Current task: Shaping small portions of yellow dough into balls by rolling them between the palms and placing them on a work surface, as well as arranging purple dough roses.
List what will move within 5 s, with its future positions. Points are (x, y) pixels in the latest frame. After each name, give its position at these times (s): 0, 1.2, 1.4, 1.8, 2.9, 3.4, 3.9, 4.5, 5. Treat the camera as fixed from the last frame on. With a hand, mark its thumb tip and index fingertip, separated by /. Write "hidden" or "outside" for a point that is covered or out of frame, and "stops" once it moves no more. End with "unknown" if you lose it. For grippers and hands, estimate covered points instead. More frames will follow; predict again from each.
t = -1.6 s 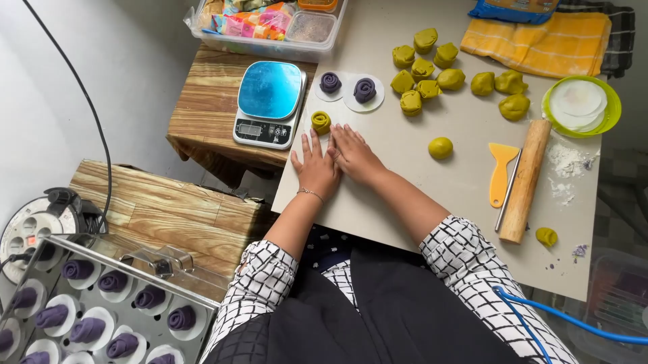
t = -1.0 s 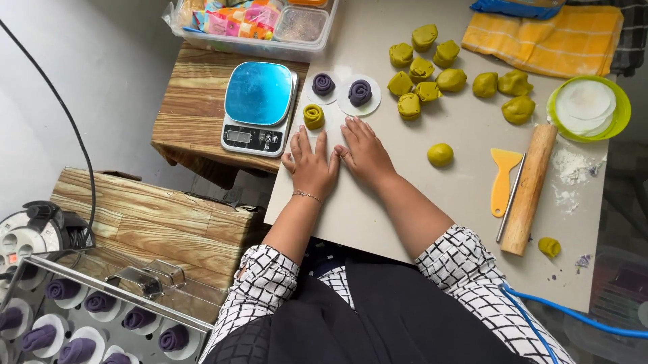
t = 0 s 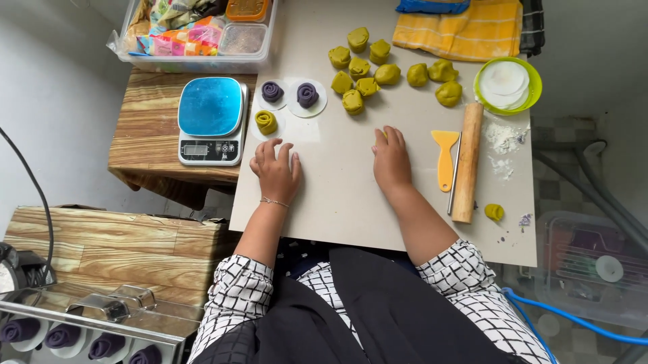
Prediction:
smooth yellow dough ball: hidden hidden hidden hidden (372, 183) (373, 196) (375, 198) (377, 201) hidden
left hand: (293, 155)/(291, 149) (332, 165)/(334, 146) (332, 165)/(334, 147) (332, 166)/(334, 148) (332, 163)/(333, 147) (332, 160)/(333, 147) (331, 160)/(333, 148) (333, 165)/(333, 147) (333, 166)/(334, 149)
right hand: (376, 148)/(379, 132) (358, 174)/(359, 163) (359, 191)/(353, 179) (352, 179)/(348, 167) (363, 182)/(366, 164) (365, 201)/(372, 178) (365, 201)/(360, 182) (372, 202)/(373, 187) (360, 191)/(352, 179)

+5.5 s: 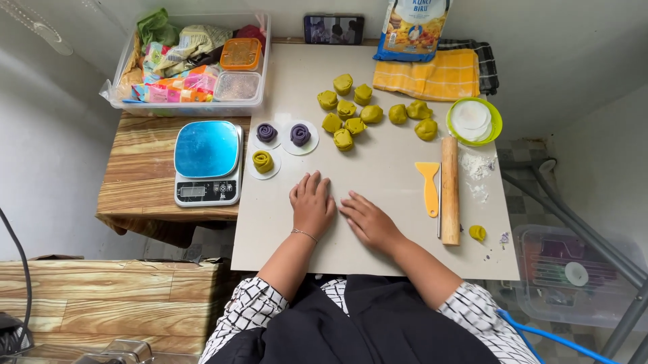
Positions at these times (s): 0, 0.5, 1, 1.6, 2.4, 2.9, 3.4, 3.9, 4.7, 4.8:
smooth yellow dough ball: hidden hidden hidden hidden (370, 213) (322, 178) (312, 170) stops
left hand: (329, 199)/(328, 182) (329, 199)/(328, 182) (329, 198)/(329, 182) (328, 198)/(329, 182) (326, 197)/(330, 188) (304, 186)/(305, 174) (305, 185)/(302, 168) (307, 186)/(304, 169) (351, 204)/(359, 188) (354, 200)/(361, 186)
right hand: (347, 221)/(341, 210) (345, 219)/(342, 207) (348, 206)/(348, 192) (348, 213)/(346, 198) (367, 225)/(372, 203) (323, 189)/(323, 167) (312, 180)/(318, 159) (313, 179)/(315, 160) (409, 134)/(436, 122) (409, 135)/(436, 122)

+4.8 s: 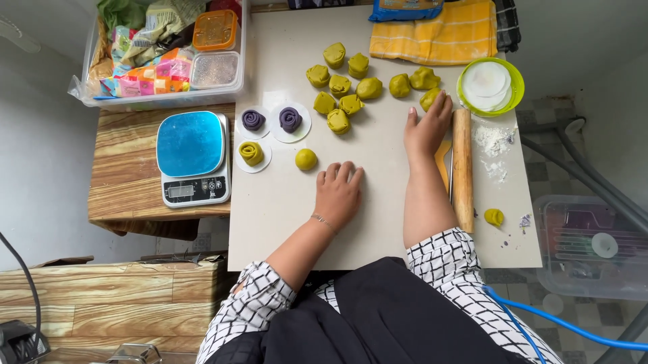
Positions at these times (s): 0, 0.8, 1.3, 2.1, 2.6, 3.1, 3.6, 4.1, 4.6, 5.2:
smooth yellow dough ball: (306, 159) (306, 159) (306, 159) (306, 159) (306, 159) (291, 160) stops
lumpy yellow dough portion: (430, 99) (431, 103) (410, 111) (347, 200) (347, 200) (347, 200) (351, 192) (349, 194) (353, 187) (346, 163)
left hand: (355, 189)/(361, 174) (362, 171)/(359, 150) (361, 173)/(358, 153) (315, 174)/(289, 155) (310, 170)/(297, 156) (291, 172)/(284, 158) (290, 173)/(282, 160) (320, 171)/(323, 161) (340, 160)/(347, 149) (348, 165)/(348, 153)
right hand: (414, 110)/(444, 93) (414, 111)/(444, 96) (405, 116)/(421, 97) (326, 164)/(325, 150) (312, 168)/(308, 150) (296, 168)/(291, 152) (345, 205)/(339, 174) (345, 210)/(338, 185) (350, 200)/(342, 175) (358, 177)/(352, 150)

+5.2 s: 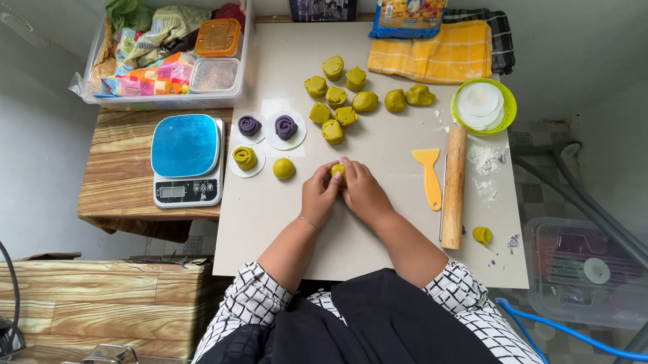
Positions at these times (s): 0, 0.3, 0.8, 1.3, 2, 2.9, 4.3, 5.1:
lumpy yellow dough portion: (338, 172) (337, 177) (336, 177) (340, 186) (334, 185) (349, 199) (344, 190) (348, 191)
left hand: (338, 173)/(339, 161) (343, 182)/(335, 157) (341, 181)/(342, 171) (337, 180)/(340, 180) (351, 197)/(333, 182) (358, 196)/(348, 206) (329, 176)/(351, 162) (339, 179)/(341, 207)
right hand: (348, 185)/(343, 158) (346, 187)/(340, 169) (347, 186)/(343, 184) (340, 206)/(338, 173) (368, 179)/(362, 167) (370, 178)/(357, 168) (354, 189)/(345, 177) (337, 209)/(338, 176)

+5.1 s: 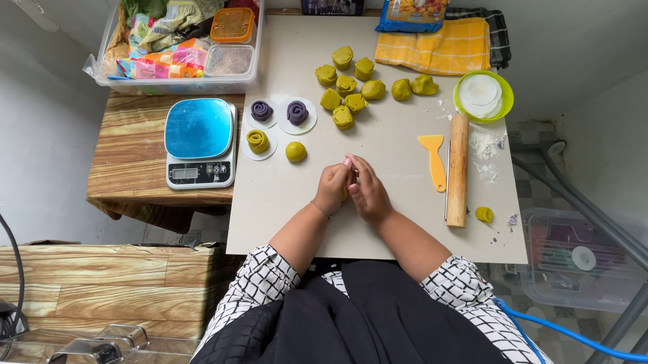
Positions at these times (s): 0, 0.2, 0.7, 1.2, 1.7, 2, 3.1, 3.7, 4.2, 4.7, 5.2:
lumpy yellow dough portion: (358, 175) (359, 176) (380, 169) (379, 176) (378, 166) (378, 171) hidden (348, 175) (344, 181) (351, 167) (355, 176)
left hand: (351, 162)/(352, 188) (343, 160)/(371, 160) (354, 165)/(359, 154) (358, 168)/(362, 155) (350, 172)/(358, 160) (353, 173)/(359, 167) (356, 164)/(370, 165) (368, 174)/(362, 167) (361, 173)/(353, 189) (361, 168)/(363, 156) (373, 182)/(370, 174)
right hand: (352, 188)/(351, 158) (346, 186)/(354, 152) (366, 158)/(364, 162) (366, 165)/(368, 184) (365, 164)/(373, 158) (371, 164)/(367, 167) (368, 174)/(360, 180) (353, 193)/(355, 147) (365, 178)/(358, 149) (388, 162)/(372, 150) (382, 160)/(363, 159)

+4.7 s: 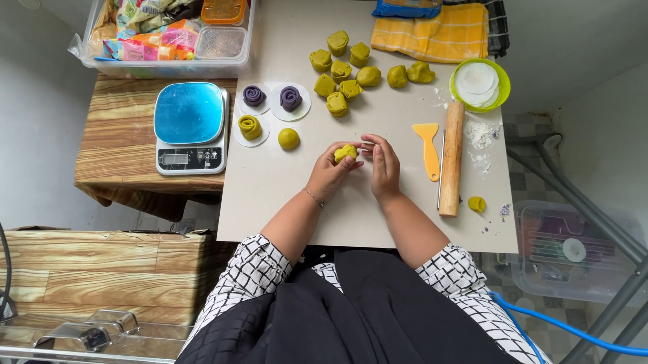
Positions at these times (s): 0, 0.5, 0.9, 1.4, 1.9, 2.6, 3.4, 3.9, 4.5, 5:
lumpy yellow dough portion: (345, 154) (349, 163) (344, 170) (347, 162) (345, 170) (359, 170) (376, 171) hidden hidden (373, 157)
left hand: (355, 155)/(358, 143) (367, 170)/(365, 162) (359, 166)/(354, 180) (367, 167)/(362, 163) (362, 169)/(355, 173) (362, 171)/(364, 138) (358, 166)/(366, 149) (326, 144)/(355, 153) (346, 150)/(353, 175) (357, 167)/(362, 134)
right hand: (382, 149)/(366, 137) (376, 147)/(358, 146) (374, 146)/(356, 149) (374, 151)/(354, 142) (377, 147)/(355, 148) (364, 146)/(346, 141) (373, 146)/(367, 169) (330, 190)/(333, 146) (347, 177)/(346, 139) (364, 145)/(363, 135)

